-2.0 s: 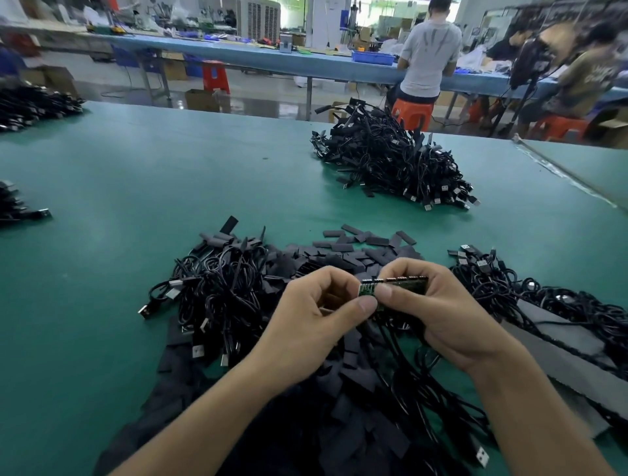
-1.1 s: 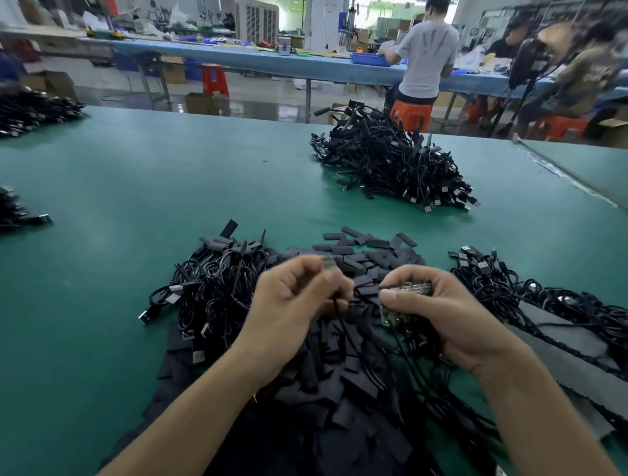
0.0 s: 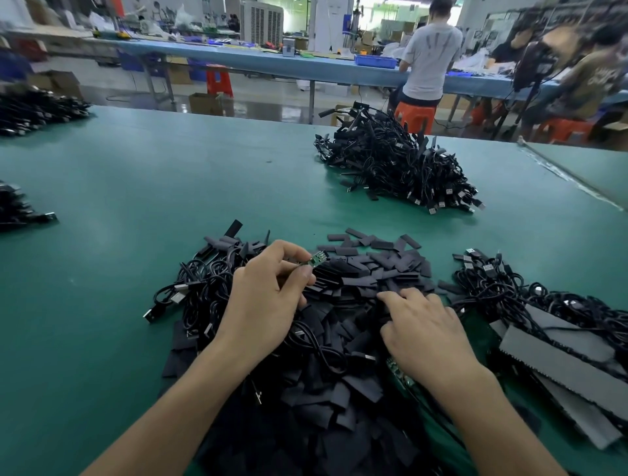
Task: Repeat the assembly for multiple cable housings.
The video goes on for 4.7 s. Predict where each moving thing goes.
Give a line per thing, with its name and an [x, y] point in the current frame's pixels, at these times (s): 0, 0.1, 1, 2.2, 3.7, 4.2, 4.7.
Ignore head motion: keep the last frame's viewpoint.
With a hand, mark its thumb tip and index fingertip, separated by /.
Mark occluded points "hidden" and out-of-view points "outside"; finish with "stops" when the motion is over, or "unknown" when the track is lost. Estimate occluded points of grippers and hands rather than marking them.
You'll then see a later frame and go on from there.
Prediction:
black USB cable with small circuit board: [317, 259] [318, 260] [334, 262] [341, 276] [338, 289] [339, 294] [340, 295]
flat black sleeve housing: hidden hidden [347, 285] [372, 277] [368, 289] [367, 294] [367, 295]
left hand: [306, 266]/[311, 265] [307, 268]/[311, 265] [332, 275]/[342, 285] [322, 281]/[335, 274] [333, 282]/[330, 287] [331, 294]/[332, 289] [334, 297]/[340, 290]
right hand: [385, 316]/[380, 292] [384, 311]/[380, 298] [355, 287]/[346, 278] [367, 289]/[367, 269] [357, 299]/[355, 277] [352, 300]/[349, 277] [351, 299]/[348, 278]

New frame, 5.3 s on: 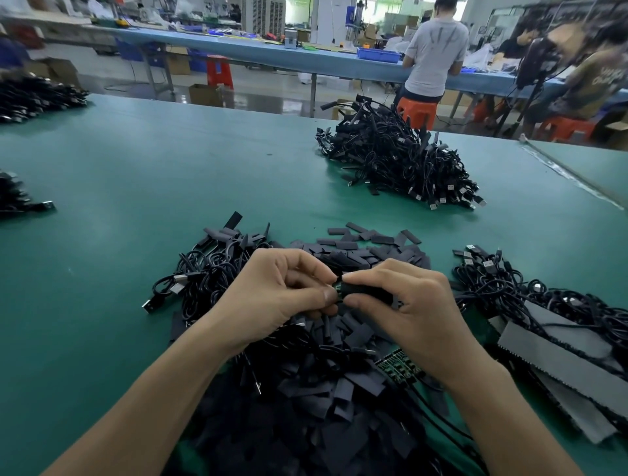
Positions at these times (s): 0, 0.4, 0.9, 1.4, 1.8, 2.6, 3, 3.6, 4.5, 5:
green circuit board panel with cables: [396, 367] [396, 367] [396, 367] [396, 367] [396, 367] [404, 285] [390, 290] [397, 317] [409, 361] [409, 361]
black USB cable with small circuit board: [338, 289] [337, 291] [337, 285] [331, 276] [312, 250] hidden hidden hidden hidden hidden
black USB cable with small circuit board: hidden hidden hidden hidden hidden [375, 289] [362, 292] [296, 223] [325, 259] [350, 274]
flat black sleeve housing: [365, 292] [349, 291] [361, 281] [346, 267] [336, 243] hidden hidden hidden hidden hidden
left hand: [336, 295]/[339, 283] [335, 297]/[337, 288] [333, 288]/[330, 277] [325, 280]/[324, 269] [307, 250]/[303, 267] [398, 307]/[377, 293] [377, 303]/[367, 303] [292, 224]/[308, 229] [317, 274]/[330, 272] [351, 279]/[350, 291]
right hand: [346, 297]/[342, 273] [350, 294]/[343, 278] [348, 287]/[354, 249] [354, 270]/[360, 254] [369, 270]/[375, 264] [377, 291]/[384, 285] [368, 293]/[364, 295] [415, 317]/[400, 305] [380, 308]/[379, 293] [352, 288]/[355, 273]

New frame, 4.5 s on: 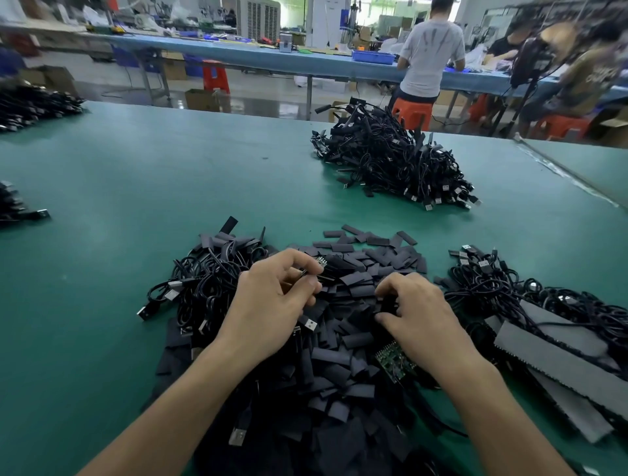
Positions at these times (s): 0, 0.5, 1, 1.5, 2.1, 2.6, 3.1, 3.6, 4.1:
black USB cable with small circuit board: [319, 263] [343, 277] [337, 282] [337, 283] [320, 270] [324, 275] [325, 275] [332, 274] hidden
left hand: [312, 278]/[324, 275] [344, 282]/[344, 294] [335, 280]/[343, 293] [336, 280]/[344, 298] [334, 314]/[334, 283] [334, 303]/[338, 288] [334, 304]/[337, 289] [351, 294]/[342, 289] [343, 282]/[347, 298]
right hand: [376, 310]/[374, 295] [345, 292]/[348, 276] [341, 297]/[339, 268] [342, 299]/[338, 274] [386, 306]/[392, 282] [380, 302]/[379, 282] [384, 302]/[375, 292] [381, 274]/[374, 269] [342, 310]/[335, 285]

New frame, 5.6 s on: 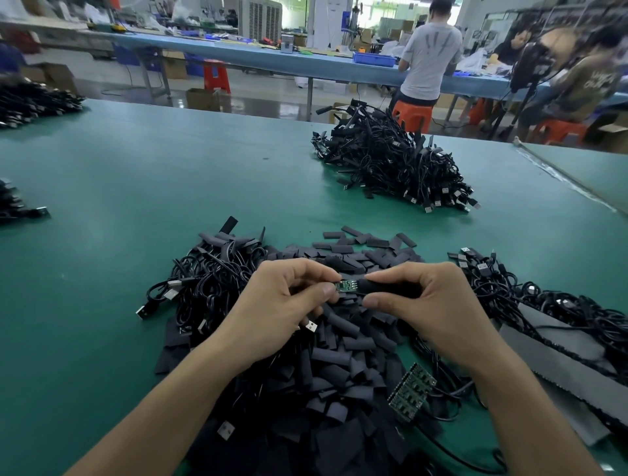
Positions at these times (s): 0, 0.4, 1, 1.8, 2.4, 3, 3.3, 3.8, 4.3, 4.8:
black USB cable with small circuit board: [346, 286] [347, 292] [338, 291] [339, 295] [338, 297] [337, 298] [338, 296] [335, 296] [337, 297] [339, 301]
flat black sleeve housing: [381, 288] [382, 293] [370, 291] [367, 295] [366, 298] [365, 298] [365, 295] [363, 298] [364, 296] [366, 302]
left hand: [329, 287]/[342, 282] [333, 292]/[345, 289] [328, 283]/[330, 294] [331, 299]/[336, 302] [331, 302]/[337, 309] [334, 303]/[342, 314] [332, 303]/[338, 309] stops
right hand: [365, 306]/[363, 279] [365, 306]/[359, 284] [349, 301]/[348, 275] [347, 299]/[342, 279] [342, 309]/[340, 284] [339, 306]/[338, 286] [342, 309]/[342, 282] [343, 308]/[341, 280] [342, 306]/[342, 284] [343, 310]/[340, 286]

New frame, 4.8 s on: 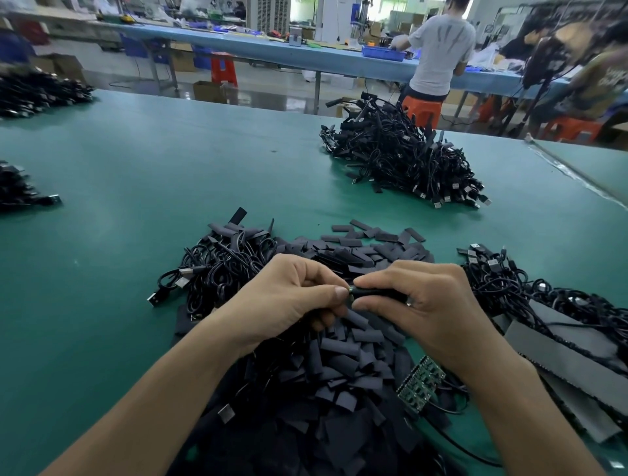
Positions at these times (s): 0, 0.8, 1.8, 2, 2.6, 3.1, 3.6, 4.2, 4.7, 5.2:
green circuit board panel with cables: [420, 384] [420, 384] [420, 384] [420, 384] [410, 299] [397, 285] [408, 293] [415, 361] stops
black USB cable with small circuit board: [350, 292] [336, 271] [350, 263] [286, 216] hidden hidden hidden hidden hidden hidden
black USB cable with small circuit board: hidden hidden hidden hidden hidden [374, 290] [356, 278] [322, 247] [346, 261] [354, 263]
flat black sleeve housing: [378, 293] [355, 261] [384, 242] [311, 203] hidden hidden hidden hidden hidden hidden
flat black sleeve housing: hidden hidden hidden hidden hidden hidden hidden hidden [392, 275] [366, 277]
left hand: [344, 294]/[347, 299] [332, 272]/[336, 279] [345, 277]/[334, 298] [279, 219]/[272, 253] [356, 276]/[353, 274] [388, 309]/[371, 310] [372, 279]/[362, 290] [316, 253]/[323, 230] [333, 270]/[341, 261] [351, 276]/[354, 266]
right hand: [355, 300]/[351, 277] [356, 272]/[364, 240] [401, 241]/[400, 238] [394, 263]/[392, 268] [387, 302]/[392, 301] [378, 290]/[381, 291] [375, 311]/[380, 305] [407, 294]/[401, 270] [393, 283]/[385, 263] [361, 285]/[363, 269]

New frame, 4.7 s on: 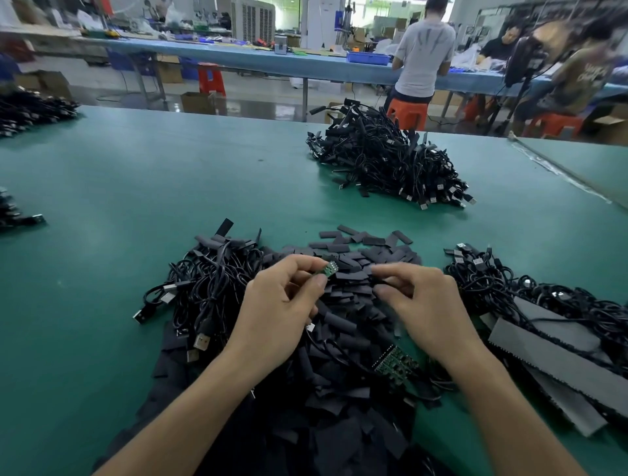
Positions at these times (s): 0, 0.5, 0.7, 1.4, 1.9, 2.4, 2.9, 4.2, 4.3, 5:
black USB cable with small circuit board: [330, 269] [337, 270] [331, 269] [339, 283] [343, 289] [339, 290] [337, 284] [338, 281] [336, 280] [325, 262]
flat black sleeve housing: [378, 280] [349, 284] [350, 286] [368, 283] [370, 288] [370, 290] [367, 284] [359, 278] [358, 274] hidden
left hand: [318, 278]/[325, 269] [334, 283]/[337, 273] [330, 284]/[330, 275] [329, 286]/[340, 277] [333, 290]/[342, 285] [334, 289]/[327, 279] [333, 293]/[335, 277] [335, 292]/[334, 282] [336, 291]/[333, 279] [312, 278]/[312, 268]
right hand: [379, 287]/[370, 267] [345, 292]/[346, 277] [338, 305]/[336, 276] [354, 300]/[355, 278] [355, 301]/[356, 279] [351, 306]/[351, 282] [350, 294]/[349, 271] [349, 287]/[348, 265] [348, 285]/[349, 261] [377, 310]/[373, 295]

